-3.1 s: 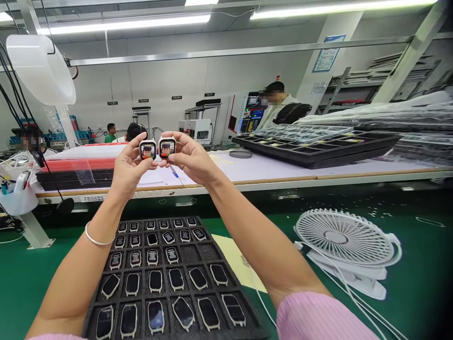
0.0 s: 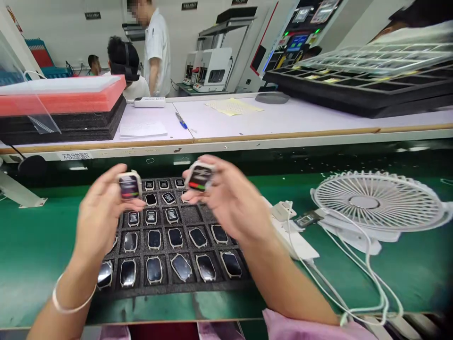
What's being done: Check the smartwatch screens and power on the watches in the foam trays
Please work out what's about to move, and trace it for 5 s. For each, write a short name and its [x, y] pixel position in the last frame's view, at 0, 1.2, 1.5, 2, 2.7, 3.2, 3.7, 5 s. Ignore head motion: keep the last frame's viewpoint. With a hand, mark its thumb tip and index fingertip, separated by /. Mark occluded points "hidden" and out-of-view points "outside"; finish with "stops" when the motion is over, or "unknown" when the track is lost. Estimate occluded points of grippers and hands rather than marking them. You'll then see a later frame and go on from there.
silver-framed smartwatch: [129, 186] [158, 193] [158, 193] [159, 193] stops
silver-framed smartwatch: [200, 177] [174, 190] stops
left hand: [131, 186]/[133, 171] [162, 197]/[158, 183] [160, 198]/[158, 184] [158, 196]/[158, 182] [160, 196]/[159, 182] stops
right hand: [207, 173]/[189, 169] [173, 196]/[169, 183] stops

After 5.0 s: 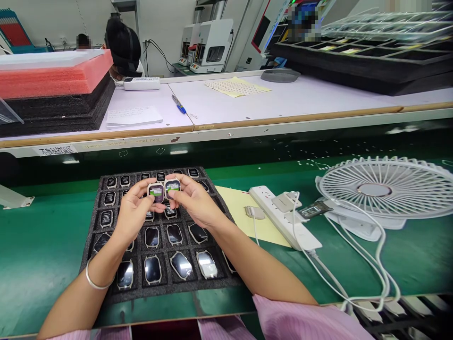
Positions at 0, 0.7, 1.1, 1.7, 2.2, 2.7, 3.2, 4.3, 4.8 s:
silver-framed smartwatch: [156, 193] [156, 192] [156, 192] [153, 191] [153, 192] [153, 193] [153, 190] [155, 193] [146, 192]
silver-framed smartwatch: [172, 189] [173, 189] [172, 188] [169, 189] [170, 189] [170, 191] [169, 189] [171, 190] [197, 192]
right hand: [166, 194]/[166, 180] [169, 197]/[165, 180] [172, 199]/[165, 179] [168, 199]/[164, 178] [170, 198]/[165, 179] [167, 195]/[164, 181] [171, 201]/[165, 179] [167, 196]/[164, 181] unknown

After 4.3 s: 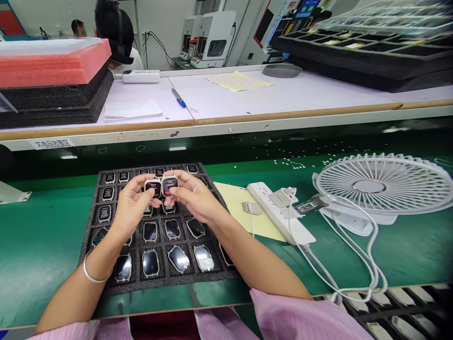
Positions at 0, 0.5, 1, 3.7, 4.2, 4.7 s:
silver-framed smartwatch: [153, 188] [145, 187] [133, 185] [191, 205] stops
silver-framed smartwatch: [170, 185] [196, 187] [230, 189] [209, 202] stops

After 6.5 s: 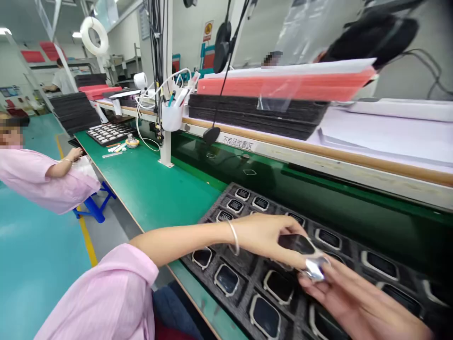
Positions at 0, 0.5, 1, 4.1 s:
silver-framed smartwatch: [296, 246] [283, 247] [279, 240] [283, 215]
silver-framed smartwatch: [315, 269] [310, 267] [305, 266] [411, 317]
left hand: [300, 265]/[300, 246] [288, 275]/[293, 250] [292, 260]/[290, 238] [330, 248]/[296, 227]

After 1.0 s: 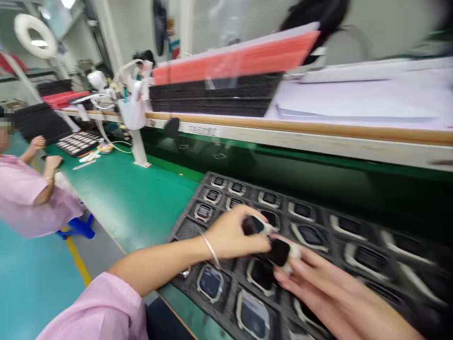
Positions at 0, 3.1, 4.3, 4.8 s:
silver-framed smartwatch: [256, 227] [251, 203] [250, 238] [253, 241]
silver-framed smartwatch: [282, 252] [385, 294] [303, 269] [305, 267]
left hand: [270, 248]/[265, 224] [299, 232]/[265, 214] [266, 253]/[267, 235] [275, 255]/[269, 237]
right hand: [285, 258]/[272, 247] [355, 246]/[327, 257] [316, 283]/[283, 248] [322, 282]/[285, 246]

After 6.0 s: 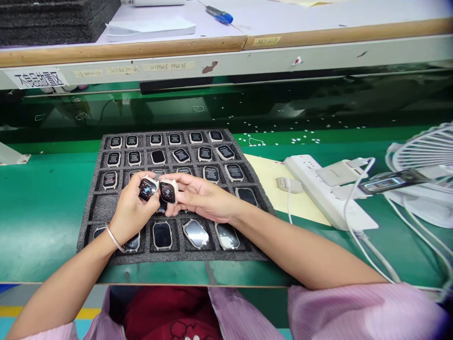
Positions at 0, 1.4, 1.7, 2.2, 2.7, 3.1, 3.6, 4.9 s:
silver-framed smartwatch: [147, 188] [147, 188] [148, 189] [146, 184] [153, 184] [153, 187] [154, 187] [157, 190]
silver-framed smartwatch: [168, 191] [168, 191] [168, 191] [169, 183] [172, 183] [173, 185] [173, 185] [177, 187]
right hand: [175, 197]/[159, 180] [175, 194]/[158, 181] [174, 195]/[158, 182] [174, 185]/[161, 172] [175, 182]/[167, 171] [172, 191]/[167, 176] [171, 191]/[167, 176] [171, 189]/[170, 178]

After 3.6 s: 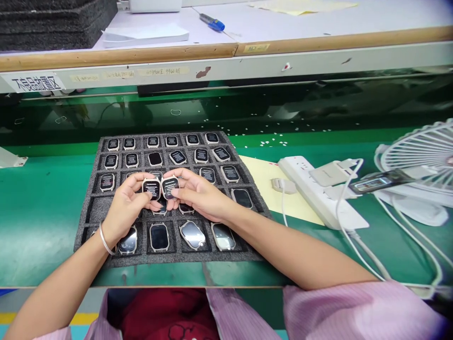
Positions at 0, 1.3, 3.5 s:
silver-framed smartwatch: [151, 189] [154, 192] [125, 177]
silver-framed smartwatch: [170, 187] [174, 188] [237, 294]
left hand: [156, 194]/[153, 180] [155, 194]/[156, 181] [149, 194]/[130, 154]
right hand: [168, 192]/[164, 178] [168, 190]/[167, 180] [230, 277]/[181, 203]

